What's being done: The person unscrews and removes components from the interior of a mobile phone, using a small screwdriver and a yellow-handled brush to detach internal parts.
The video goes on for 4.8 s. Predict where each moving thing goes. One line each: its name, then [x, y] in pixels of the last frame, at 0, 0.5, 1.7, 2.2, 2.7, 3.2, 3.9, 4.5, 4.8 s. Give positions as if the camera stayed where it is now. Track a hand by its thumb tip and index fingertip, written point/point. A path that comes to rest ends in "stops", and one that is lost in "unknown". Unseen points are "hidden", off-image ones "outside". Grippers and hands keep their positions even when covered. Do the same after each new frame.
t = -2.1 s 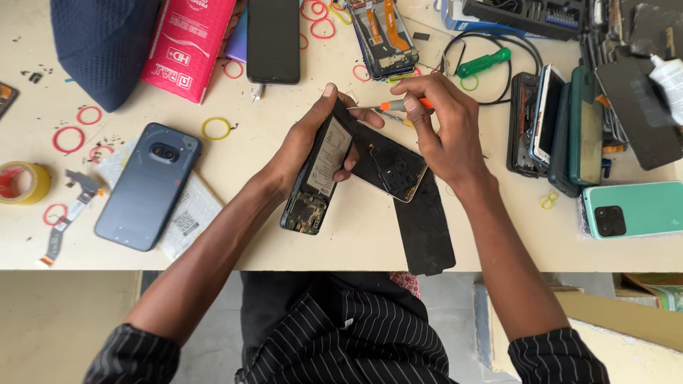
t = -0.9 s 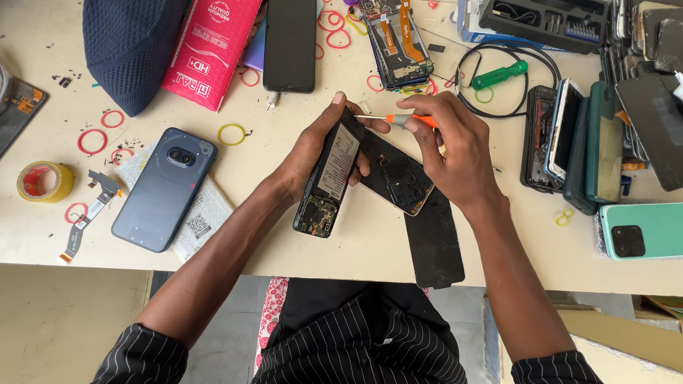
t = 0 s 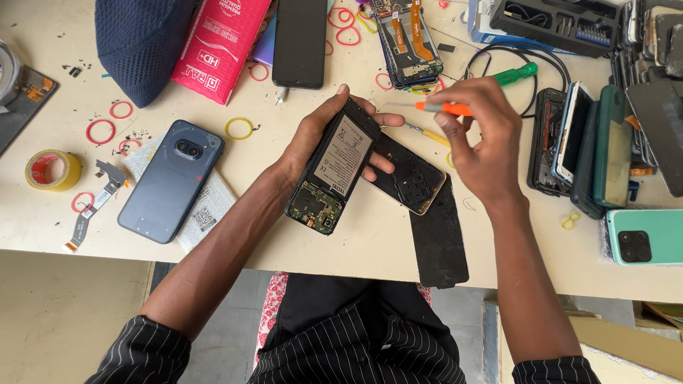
orange and grey screwdriver: [438, 107] hidden hidden [435, 127] [449, 101] [420, 118] [414, 127] stops
left hand: [338, 84]/[370, 114] [357, 96]/[394, 132] [327, 74]/[361, 102] [335, 79]/[372, 108] [338, 82]/[378, 109] [339, 83]/[376, 111] [347, 89]/[376, 127] stops
right hand: [436, 110]/[436, 100] [391, 131]/[392, 118] [402, 142]/[396, 137] [436, 129]/[438, 114] [447, 108]/[451, 89] [424, 121]/[411, 110] [418, 114]/[422, 116] [407, 126]/[406, 107] [421, 111]/[412, 103]

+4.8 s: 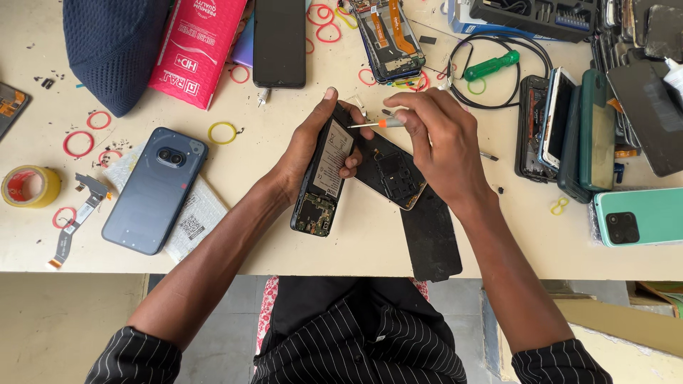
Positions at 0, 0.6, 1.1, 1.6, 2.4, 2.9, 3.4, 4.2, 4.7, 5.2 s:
orange and grey screwdriver: [397, 123] [400, 125] [400, 125] [399, 123] [398, 119] [398, 123] [402, 117] [422, 119] [424, 120] [435, 100]
left hand: [326, 88]/[356, 125] [327, 88]/[358, 124] [317, 84]/[356, 124] [295, 80]/[361, 107] [293, 80]/[356, 117] [295, 81]/[354, 119] [291, 78]/[353, 115] [331, 87]/[378, 122] [334, 90]/[378, 126] [323, 84]/[377, 119]
right hand: [401, 108]/[392, 101] [405, 107]/[397, 95] [405, 114]/[397, 99] [408, 110]/[400, 94] [395, 124]/[391, 101] [394, 121]/[395, 103] [401, 124]/[394, 106] [424, 120]/[420, 105] [424, 122]/[422, 107] [433, 105]/[435, 98]

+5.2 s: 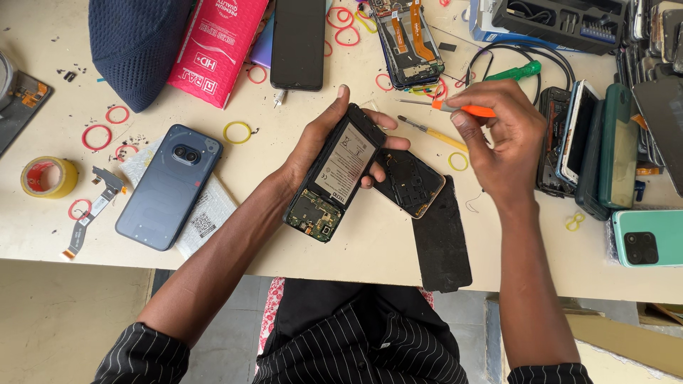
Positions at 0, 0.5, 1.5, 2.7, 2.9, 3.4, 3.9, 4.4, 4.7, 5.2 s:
orange and grey screwdriver: [454, 107] [412, 117] [408, 123] [412, 124] [412, 119] [413, 118] [414, 120] [417, 121] [440, 114] [452, 123]
left hand: [340, 86]/[393, 124] [345, 93]/[382, 134] [352, 98]/[369, 142] [353, 99]/[366, 142] [353, 99]/[366, 141] [353, 100]/[368, 143] [350, 96]/[367, 141] [350, 97]/[370, 142] [350, 97]/[370, 140] [355, 100]/[391, 135]
right hand: [451, 112]/[454, 105] [412, 122]/[410, 114] [420, 117]/[418, 120] [423, 114]/[420, 94] [413, 115]/[414, 104] [415, 114]/[418, 106] [412, 128]/[416, 109] [420, 124]/[415, 110] [435, 119]/[439, 105] [381, 129]/[380, 113]

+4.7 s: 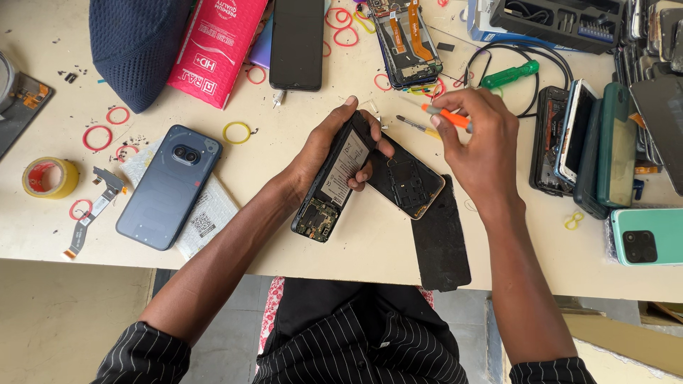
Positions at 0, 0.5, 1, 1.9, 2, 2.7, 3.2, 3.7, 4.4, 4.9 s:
orange and grey screwdriver: [441, 113] [453, 122] [465, 130] [465, 130] [465, 130] [446, 128] [433, 126] [416, 113] [403, 123] [407, 117]
left hand: [350, 96]/[370, 139] [355, 99]/[392, 134] [357, 101]/[382, 156] [356, 97]/[380, 137] [347, 90]/[373, 127] [341, 88]/[371, 122] [339, 89]/[380, 120] [343, 92]/[381, 124] [346, 94]/[373, 134] [345, 96]/[368, 136]
right hand: [435, 118]/[439, 104] [382, 127]/[380, 112] [370, 123]/[368, 111] [384, 146]/[398, 132] [394, 161]/[403, 150] [400, 163]/[391, 150] [424, 139]/[430, 115] [413, 119]/[411, 107] [412, 110]/[411, 108] [404, 118]/[394, 100]

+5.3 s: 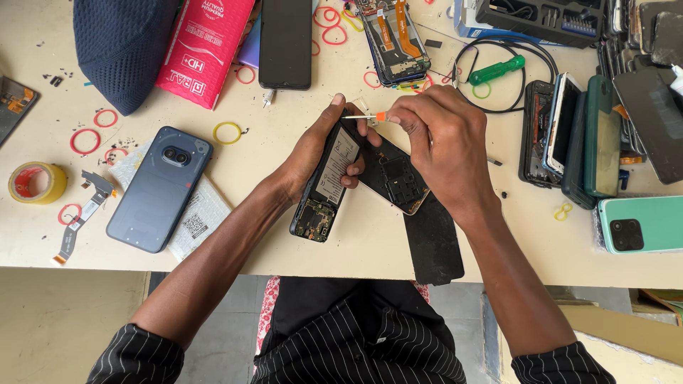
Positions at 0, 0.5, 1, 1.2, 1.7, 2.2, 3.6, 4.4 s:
opened phone with exposed battery: [327, 176] [325, 177] [325, 177] [326, 178] [326, 177] [325, 177] [330, 177] [331, 189]
orange and grey screwdriver: [394, 116] [396, 119] [395, 115] [397, 121] [398, 118] [397, 117] [432, 120] [447, 131]
left hand: [336, 94]/[358, 135] [336, 95]/[358, 136] [335, 95]/[359, 136] [338, 96]/[359, 137] [337, 96]/[359, 137] [339, 96]/[359, 137] [337, 97]/[373, 130] [348, 100]/[384, 143]
right hand: [397, 108]/[397, 108] [394, 116]/[395, 94] [393, 120]/[398, 102] [402, 102]/[404, 89] [386, 127]/[390, 91] [395, 117]/[395, 88] [428, 123]/[433, 111] [358, 131]/[361, 122]

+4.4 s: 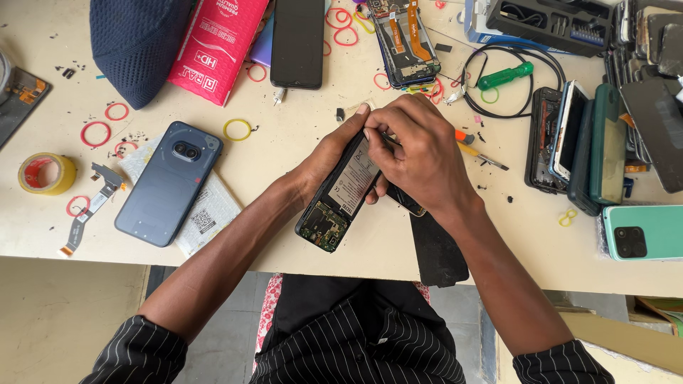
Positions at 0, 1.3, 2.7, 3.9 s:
opened phone with exposed battery: [341, 190] [337, 171] [352, 179] [356, 183]
orange and grey screwdriver: [460, 135] hidden [477, 93] [424, 137]
left hand: [362, 102]/[395, 146] [341, 93]/[378, 121] [347, 92]/[379, 120] [353, 97]/[388, 127]
right hand: [371, 133]/[375, 124] [399, 158]/[405, 148] [463, 114]/[459, 91] [392, 139]/[394, 130]

